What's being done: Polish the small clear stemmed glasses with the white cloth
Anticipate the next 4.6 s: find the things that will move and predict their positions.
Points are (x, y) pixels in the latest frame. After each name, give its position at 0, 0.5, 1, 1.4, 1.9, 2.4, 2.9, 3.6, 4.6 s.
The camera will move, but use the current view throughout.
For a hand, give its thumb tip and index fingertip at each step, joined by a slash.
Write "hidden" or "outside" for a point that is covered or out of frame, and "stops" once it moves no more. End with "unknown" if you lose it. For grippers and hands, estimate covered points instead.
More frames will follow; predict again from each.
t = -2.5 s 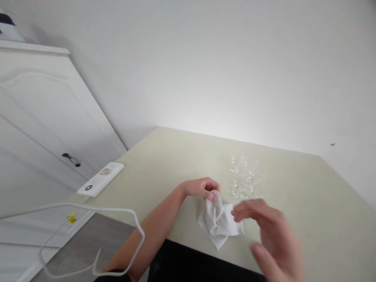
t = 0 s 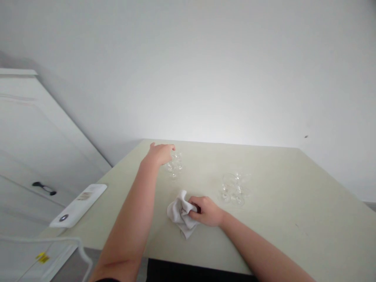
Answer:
white cloth: (182, 214) (191, 225) (183, 225) (176, 225) (177, 225) (179, 223) (212, 187) (206, 179) (216, 182)
bunch of clear stemmed glasses: (234, 188) (234, 188) (226, 186) (189, 183) (163, 184) (169, 182) stops
left hand: (169, 157)/(174, 152) (233, 177)/(247, 183) (225, 176)/(228, 181) (183, 178)/(188, 181) (158, 178)/(163, 180) (162, 174)/(171, 167) (213, 185)/(210, 175) (199, 182)/(202, 181) (220, 207)/(220, 196)

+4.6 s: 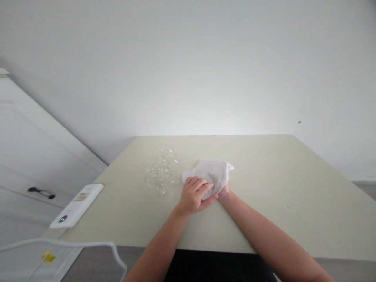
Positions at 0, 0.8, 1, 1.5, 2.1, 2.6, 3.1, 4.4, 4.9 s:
white cloth: (210, 175) (214, 174) (217, 171) (211, 173) (208, 176) (210, 175) (206, 185) hidden (213, 177)
small clear stemmed glass: (161, 184) (153, 184) (143, 184) (195, 173) (198, 177) (195, 174) (193, 173) (202, 171) (202, 172)
left hand: (214, 198)/(214, 187) (163, 184)/(146, 183) (162, 185)/(135, 184) (210, 178)/(210, 169) (208, 181)/(206, 171) (205, 172)/(203, 167) (201, 170)/(202, 167) (208, 171)/(210, 164) (206, 173)/(207, 169)
right hand: (211, 171)/(201, 172) (226, 164)/(215, 164) (230, 161)/(217, 162) (210, 166)/(209, 167) (205, 177)/(208, 171) (206, 171)/(208, 168) (206, 167)/(206, 170) unknown

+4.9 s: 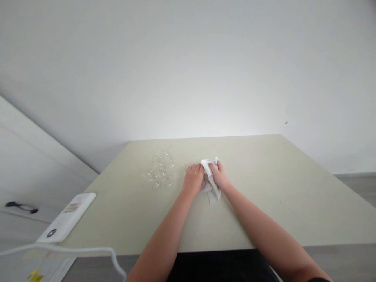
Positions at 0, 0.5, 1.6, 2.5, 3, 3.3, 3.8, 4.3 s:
white cloth: (210, 178) (202, 175) hidden hidden (209, 186) (209, 184) (209, 171) (203, 187)
small clear stemmed glass: (199, 174) (194, 175) (194, 176) (195, 176) (194, 175) (195, 174) (192, 162) (198, 164)
left hand: (203, 174)/(204, 170) (202, 174)/(202, 167) (201, 174)/(202, 173) (199, 175)/(202, 172) (199, 176)/(202, 172) (200, 174)/(201, 169) (200, 165)/(196, 161) (201, 165)/(203, 164)
right hand: (210, 164)/(209, 165) (202, 172)/(206, 167) unknown

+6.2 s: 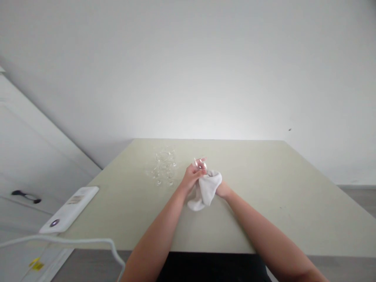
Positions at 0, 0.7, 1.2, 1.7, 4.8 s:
white cloth: (206, 190) (210, 176) (204, 188) (203, 217) (209, 178)
small clear stemmed glass: (200, 165) (199, 162) (197, 162) (204, 165) (229, 159)
left hand: (206, 171)/(205, 161) (206, 169)/(197, 153) (206, 168)/(196, 153) (210, 174)/(204, 163) (196, 175)/(202, 164)
right hand: (201, 182)/(201, 182) (206, 169)/(202, 167) (201, 180)/(198, 178) (199, 207)/(200, 208) (205, 173)/(203, 174)

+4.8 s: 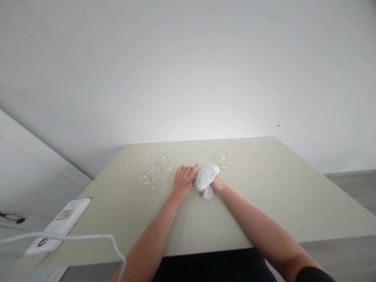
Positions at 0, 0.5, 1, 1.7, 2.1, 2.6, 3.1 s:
white cloth: (206, 179) (203, 184) (202, 186) (201, 189) (198, 185) stops
left hand: (193, 177)/(198, 166) (192, 178)/(193, 177) (192, 175)/(194, 173) (192, 176)/(192, 175) stops

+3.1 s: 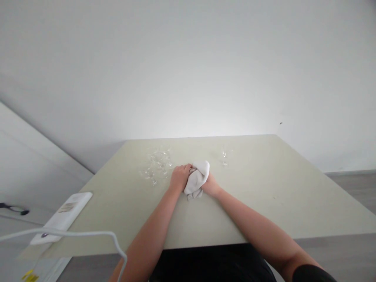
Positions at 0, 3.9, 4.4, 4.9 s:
white cloth: (197, 179) (199, 189) (197, 186) (197, 184)
small clear stemmed glass: (186, 172) (190, 167) stops
left hand: (189, 172)/(190, 170) (187, 166)/(194, 161) stops
right hand: (194, 179)/(193, 170) (194, 179)/(194, 185) (195, 179)/(196, 182) unknown

